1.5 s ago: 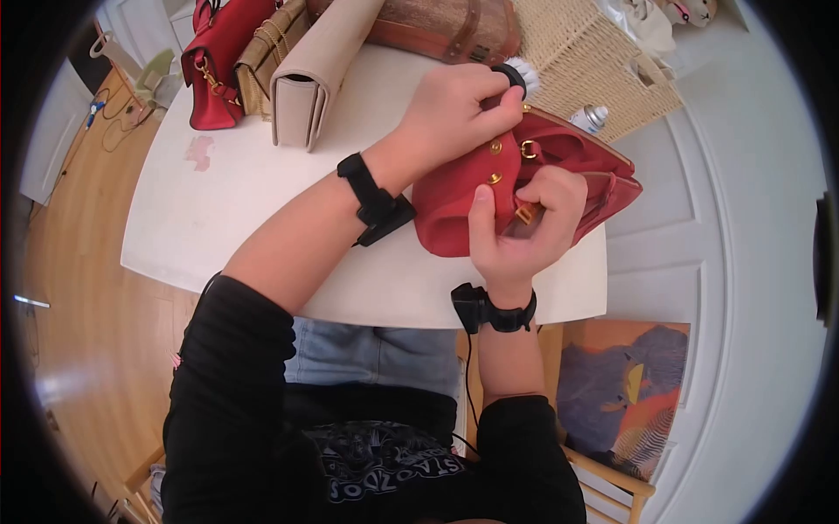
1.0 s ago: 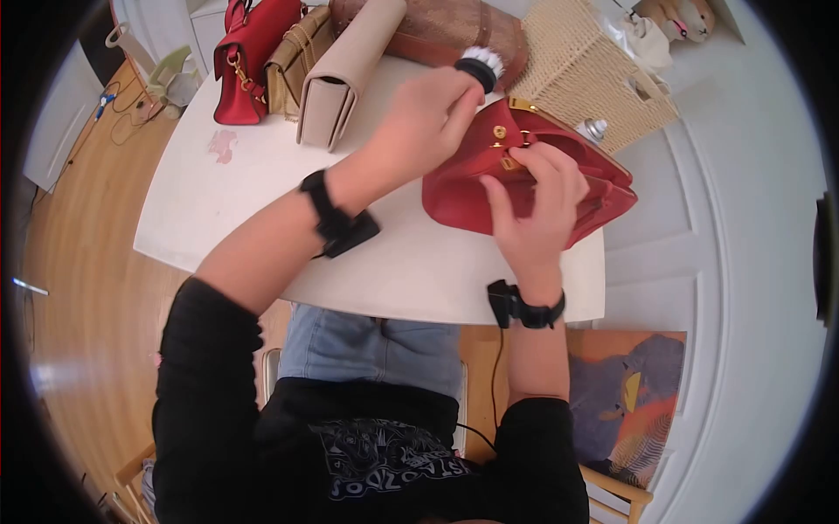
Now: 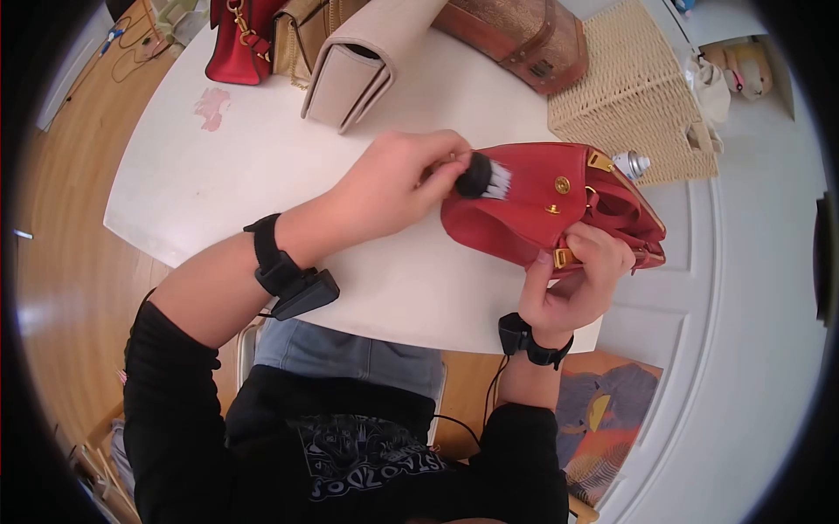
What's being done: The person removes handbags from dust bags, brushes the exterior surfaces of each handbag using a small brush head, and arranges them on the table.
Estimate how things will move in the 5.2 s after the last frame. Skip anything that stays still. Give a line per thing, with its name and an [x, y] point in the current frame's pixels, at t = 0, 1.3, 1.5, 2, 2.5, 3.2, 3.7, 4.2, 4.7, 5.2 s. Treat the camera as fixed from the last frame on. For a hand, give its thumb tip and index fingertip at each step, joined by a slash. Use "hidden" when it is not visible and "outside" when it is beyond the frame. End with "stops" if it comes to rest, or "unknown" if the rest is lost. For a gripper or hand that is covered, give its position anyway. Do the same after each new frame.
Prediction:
large red leather handbag: [551, 210] [560, 216] [576, 226] [569, 277] [578, 270] hidden hidden outside [223, 13] [259, 12]
small black brush head with white bristles: [481, 177] [438, 159] [433, 142] [440, 166] [429, 170] [441, 189] stops
beige clutch bag with gold clasp: [370, 55] [370, 55] [370, 55] [370, 55] [370, 55] [370, 55] [370, 55] [370, 55] [437, 29] [499, 80]
left hand: [454, 167]/[457, 167] [418, 151]/[422, 151] [411, 141]/[417, 142] [419, 180]/[415, 168] [417, 196]/[396, 173] unknown
right hand: [546, 257]/[568, 237] [611, 256]/[640, 218] [629, 269]/[658, 236] [614, 317]/[638, 266] [628, 350]/[630, 314] unknown

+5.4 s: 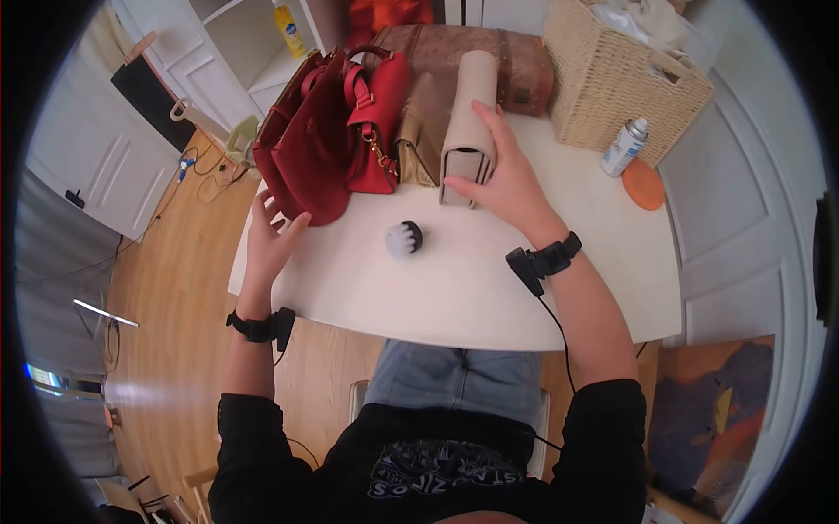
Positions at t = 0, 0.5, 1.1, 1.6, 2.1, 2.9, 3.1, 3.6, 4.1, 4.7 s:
small black brush head with white bristles: [405, 238] [405, 238] [440, 186] [463, 140] [598, 172] [593, 159] [584, 146] [571, 156] [589, 159] [584, 170]
beige clutch bag with gold clasp: [469, 126] [472, 126] [489, 155] [504, 164] [504, 164] [496, 159] [487, 166] [486, 174] [490, 175] [493, 176]
left hand: [305, 213]/[279, 187] [397, 230]/[390, 185] [426, 211]/[432, 174] [410, 168]/[395, 152] [520, 170]/[504, 163] [475, 188]/[478, 144] [431, 168]/[431, 134] [430, 160]/[429, 140] [426, 163]/[427, 142] [413, 170]/[428, 144]
right hand: [451, 182]/[478, 104] [452, 187]/[490, 109] [466, 228]/[509, 150] [512, 202]/[534, 165] [531, 188]/[528, 167] [566, 161]/[553, 151] [567, 165]/[563, 149] [567, 179]/[564, 163] [600, 165]/[601, 165] [598, 168]/[599, 170]

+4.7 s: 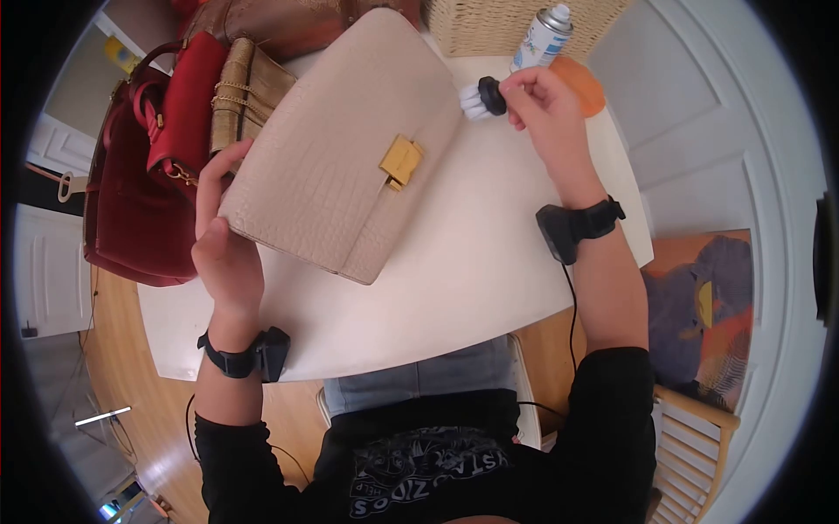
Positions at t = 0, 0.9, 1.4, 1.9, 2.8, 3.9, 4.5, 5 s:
small black brush head with white bristles: [486, 97] [495, 78] [537, 62] [531, 64] [492, 91] [521, 82] [517, 89] [526, 76]
beige clutch bag with gold clasp: [347, 147] [372, 157] [419, 163] [410, 161] [380, 177] [375, 172] [382, 175] [393, 184]
left hand: [211, 216]/[242, 144] [275, 261]/[276, 157] [348, 296]/[350, 188] [362, 300]/[349, 177] [332, 252]/[311, 205] [278, 217]/[312, 163] [282, 222]/[318, 161] [299, 222]/[324, 162]
right hand: [509, 84]/[511, 85] [528, 74]/[523, 73] [564, 66]/[555, 65] [564, 67]/[553, 70] [516, 88]/[508, 91] [551, 73]/[544, 83] stops

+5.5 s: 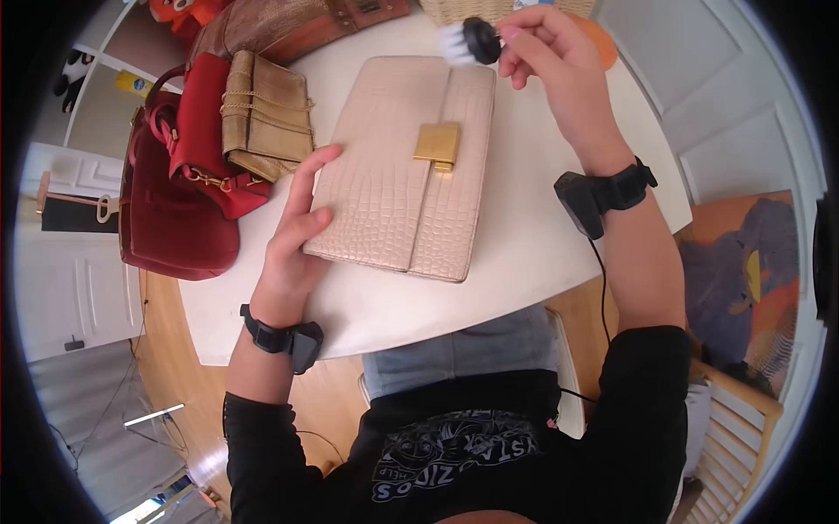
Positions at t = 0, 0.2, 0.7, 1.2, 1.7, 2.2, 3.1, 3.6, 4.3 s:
small black brush head with white bristles: [473, 42] [454, 56] [449, 36] outside [553, 179] [488, 280] [495, 307] [508, 295] [485, 281]
beige clutch bag with gold clasp: [404, 168] [392, 160] [363, 141] [440, 143] [406, 143] [414, 144] [446, 186] [461, 100] [423, 94]
left hand: [323, 212]/[338, 146] [304, 210]/[322, 137] [337, 267]/[282, 148] [414, 286]/[392, 181] [403, 268]/[378, 190] [400, 269]/[385, 198] [391, 112]/[506, 96] [448, 96]/[452, 24] [371, 155]/[340, 113]
right hand: [505, 41]/[495, 41] [494, 46]/[485, 46] [492, 47]/[487, 38] [583, 29]/[585, 22] [581, 211]/[599, 207] [523, 299]/[535, 297] [519, 282]/[498, 268] [534, 268]/[533, 270] [511, 264]/[510, 266]

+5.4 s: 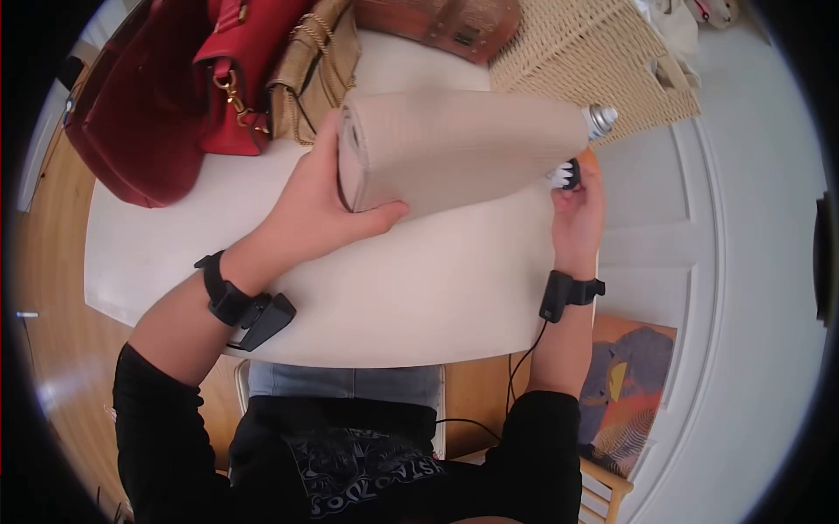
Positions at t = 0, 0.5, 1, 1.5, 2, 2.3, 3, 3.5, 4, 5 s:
small black brush head with white bristles: [566, 174] [559, 175] [552, 179] [552, 177] [555, 176] [554, 175] [569, 167] [541, 174] [578, 180] [442, 231]
beige clutch bag with gold clasp: [459, 149] [456, 148] [456, 151] [456, 151] [457, 147] [457, 143] [446, 139] [445, 139] [442, 141] [450, 170]
left hand: [399, 209]/[374, 108] [399, 206]/[371, 113] [402, 207]/[375, 115] [403, 208]/[376, 115] [405, 204]/[377, 107] [407, 204]/[377, 109] [403, 187]/[375, 109] [403, 176]/[373, 104] [381, 164]/[351, 100] [363, 151]/[371, 79]
right hand: [583, 170]/[577, 166] [584, 170]/[576, 167] [571, 168]/[563, 166] [574, 169]/[568, 167] [568, 172]/[564, 169] [566, 170]/[561, 168] [590, 171]/[582, 169] [573, 172]/[566, 172] [598, 219]/[609, 205] [464, 256]/[470, 251]

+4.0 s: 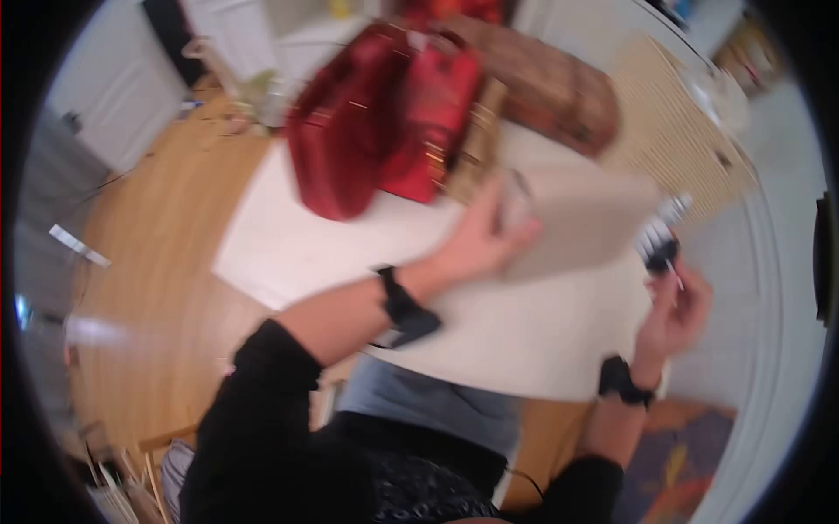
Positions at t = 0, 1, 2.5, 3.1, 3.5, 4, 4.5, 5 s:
small black brush head with white bristles: [658, 249] [569, 282] [569, 284] [633, 247] [664, 254] [645, 243] [657, 231] [617, 205]
beige clutch bag with gold clasp: [574, 219] [583, 237] [569, 229] [569, 236] [588, 241] [591, 242] [586, 250] [573, 250]
left hand: [536, 229]/[514, 181] [534, 217]/[539, 171] [531, 221]/[542, 180] [530, 225]/[545, 186] [536, 229]/[550, 190] [538, 231]/[553, 192] [543, 250]/[556, 203] [539, 243]/[548, 207]
right hand: [670, 276]/[677, 266] [581, 302]/[586, 296] [586, 304]/[590, 300] [653, 266]/[656, 260] [673, 265]/[679, 264] [662, 256]/[668, 259] [677, 211]/[680, 214] [635, 187]/[638, 184]

